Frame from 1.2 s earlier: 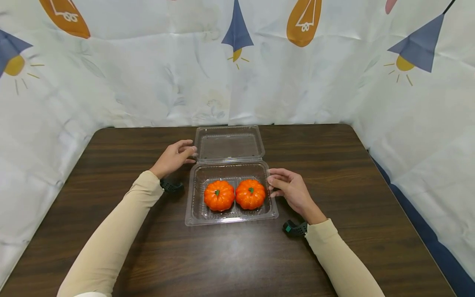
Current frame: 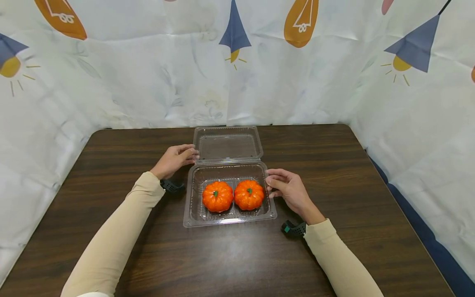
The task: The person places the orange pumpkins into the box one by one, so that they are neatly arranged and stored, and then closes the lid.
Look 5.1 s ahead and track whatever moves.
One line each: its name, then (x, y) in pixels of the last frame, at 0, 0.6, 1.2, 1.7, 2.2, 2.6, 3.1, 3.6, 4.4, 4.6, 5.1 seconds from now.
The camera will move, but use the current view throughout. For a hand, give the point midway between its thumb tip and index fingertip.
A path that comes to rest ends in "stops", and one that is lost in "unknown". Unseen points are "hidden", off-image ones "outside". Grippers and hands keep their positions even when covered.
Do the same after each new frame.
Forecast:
clear plastic clamshell box lid: (228, 144) (227, 143) (227, 140) (227, 138) (227, 135) (227, 134) (227, 134) (227, 134) (227, 138) (227, 139) (227, 142)
left hand: (185, 147) (185, 146) (185, 144) (183, 142) (183, 141) (181, 138) (180, 139) (181, 135) (180, 134) (179, 132) (174, 130)

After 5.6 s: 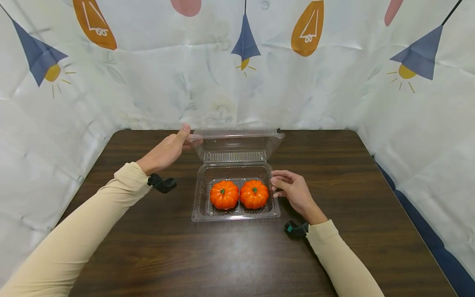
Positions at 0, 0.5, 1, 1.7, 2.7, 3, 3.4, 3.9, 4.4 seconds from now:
clear plastic clamshell box lid: (236, 144) (237, 149) (237, 155) (237, 163) (236, 172) (236, 174) (235, 178) stops
left hand: (187, 132) (188, 142) (192, 149) (192, 159) (191, 173) (192, 177) (192, 184) (193, 189) (193, 190)
right hand: (265, 178) (265, 178) (265, 178) (265, 178) (270, 173) (272, 174) (274, 183) (271, 201) (267, 207)

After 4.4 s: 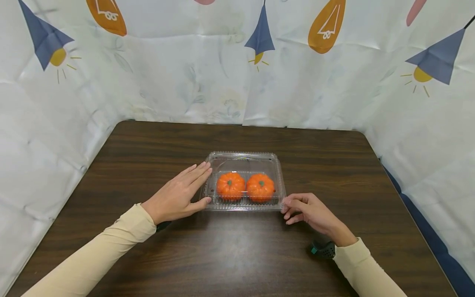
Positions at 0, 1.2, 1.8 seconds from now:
left hand: (202, 186) (193, 199) (194, 210)

